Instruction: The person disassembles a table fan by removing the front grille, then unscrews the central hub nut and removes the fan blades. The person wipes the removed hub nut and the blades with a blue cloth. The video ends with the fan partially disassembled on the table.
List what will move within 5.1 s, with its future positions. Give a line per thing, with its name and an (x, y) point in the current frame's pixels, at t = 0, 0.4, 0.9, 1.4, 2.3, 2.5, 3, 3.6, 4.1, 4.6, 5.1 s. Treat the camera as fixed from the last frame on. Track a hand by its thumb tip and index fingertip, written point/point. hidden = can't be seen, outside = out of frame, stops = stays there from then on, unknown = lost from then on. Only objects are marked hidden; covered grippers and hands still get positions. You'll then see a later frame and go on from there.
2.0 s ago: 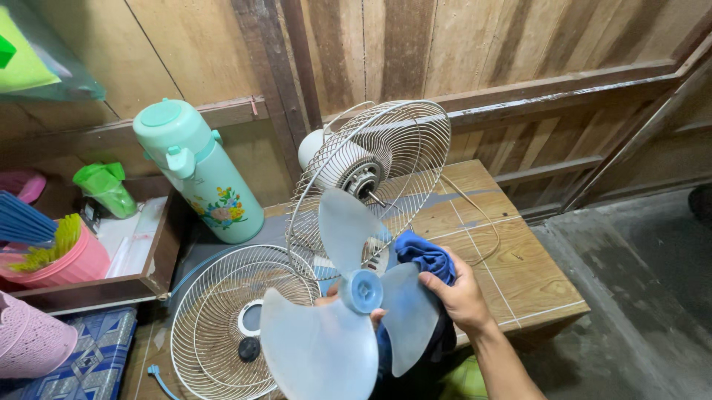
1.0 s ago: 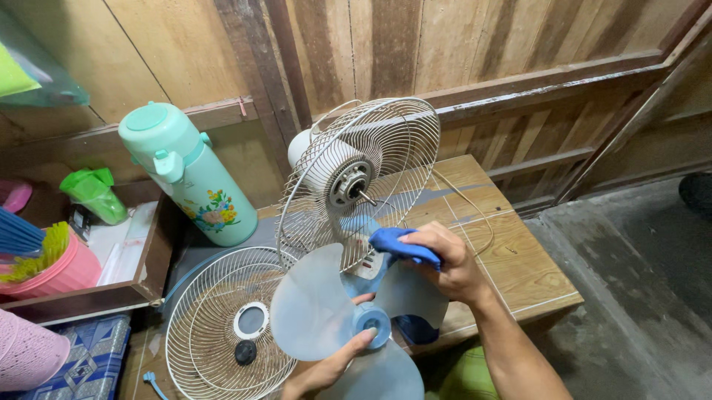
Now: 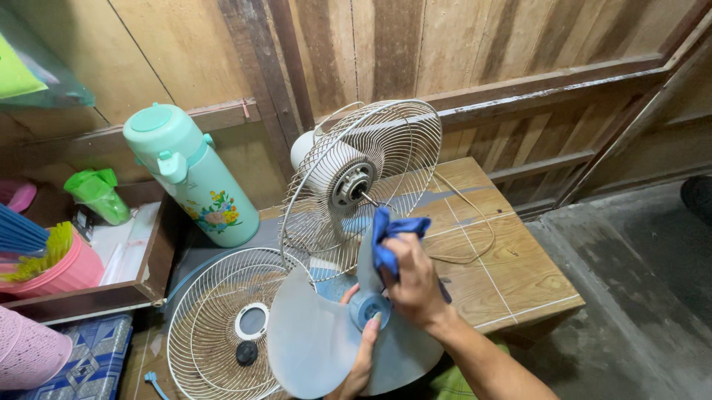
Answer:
translucent blue three-blade fan propeller: (370, 311) (365, 316) (365, 317) (371, 313) (353, 313) (362, 304) (345, 300) (376, 315) (365, 325) (369, 310) (372, 312)
blue cloth: (395, 239) (396, 225) (398, 221) (386, 227) (390, 229) (371, 242) (379, 270) (437, 266) (411, 253) (406, 243) (396, 233)
left hand: (379, 319)/(358, 285) (374, 325)/(349, 290) (375, 326)/(352, 291) (380, 326)/(356, 291) (368, 318)/(343, 288) (377, 318)/(344, 285) (353, 311)/(323, 282) (342, 316)/(371, 308) (364, 354)/(360, 300) (375, 312)/(363, 284) (383, 318)/(362, 286)
right hand: (375, 264)/(382, 244) (387, 236)/(395, 216) (388, 239)/(396, 219) (386, 253)/(384, 234) (384, 237)/(393, 217) (370, 277)/(367, 251) (391, 297)/(379, 271) (433, 282)/(435, 258) (411, 269)/(406, 247) (398, 261)/(413, 238) (391, 256)/(394, 234)

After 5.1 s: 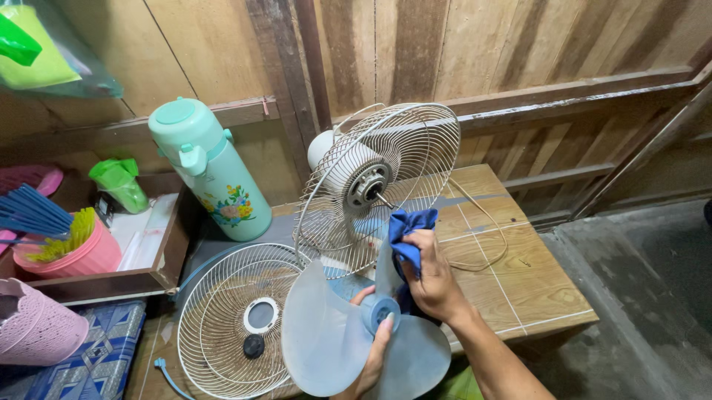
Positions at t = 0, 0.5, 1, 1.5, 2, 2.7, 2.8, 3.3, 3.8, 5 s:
translucent blue three-blade fan propeller: (380, 314) (380, 316) (377, 321) (383, 322) (382, 317) (370, 308) (361, 314) (366, 319) (362, 318) (382, 314)
blue cloth: (408, 237) (412, 230) (402, 220) (397, 224) (391, 222) (395, 239) (390, 260) (411, 225) (374, 271) (436, 266)
left hand: (392, 321)/(372, 288) (391, 323)/(375, 290) (388, 329)/(371, 295) (391, 329)/(373, 295) (391, 321)/(374, 289) (384, 318)/(360, 283) (377, 314)/(361, 284) (381, 331)/(354, 292) (385, 321)/(363, 287) (365, 344)/(373, 315)
right hand: (402, 259)/(406, 238) (402, 247)/(410, 231) (397, 235)/(404, 215) (398, 249)/(400, 229) (392, 252)/(394, 232) (380, 277)/(378, 252) (382, 301)/(366, 280) (408, 237)/(415, 218) (379, 305)/(367, 283) (436, 281)/(439, 260)

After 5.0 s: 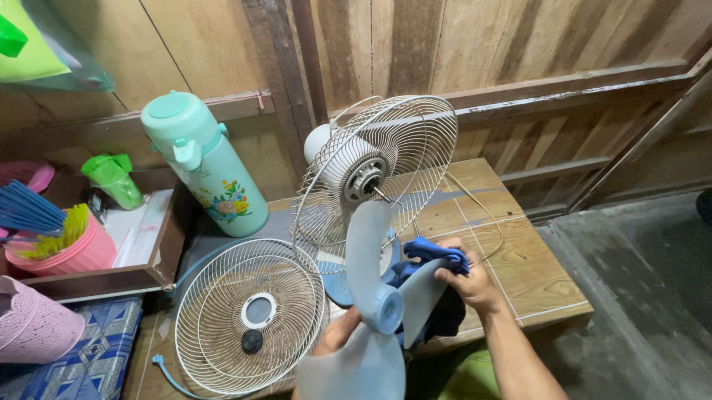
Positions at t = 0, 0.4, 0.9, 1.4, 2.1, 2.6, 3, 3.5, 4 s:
translucent blue three-blade fan propeller: (383, 309) (381, 326) (375, 316) (372, 306) (370, 312) (373, 314) (373, 307) (369, 308) (375, 302)
blue cloth: (436, 260) (429, 253) (473, 228) (387, 250) (405, 219) (408, 214) (405, 221) (394, 216) (396, 233)
left hand: (365, 338)/(373, 309) (371, 367)/(366, 343) (381, 326)/(367, 291) (379, 322)/(362, 285) (384, 325)/(366, 287) (385, 330)/(359, 297) (383, 323)/(360, 286) (380, 326)/(360, 292) (388, 315)/(362, 280)
right hand: (436, 275)/(439, 254) (427, 273)/(427, 249) (489, 222)/(497, 211) (385, 277)/(380, 258) (399, 233)/(406, 215) (400, 232)/(406, 214) (396, 236)/(402, 220) (393, 238)/(396, 217) (391, 251)/(390, 234)

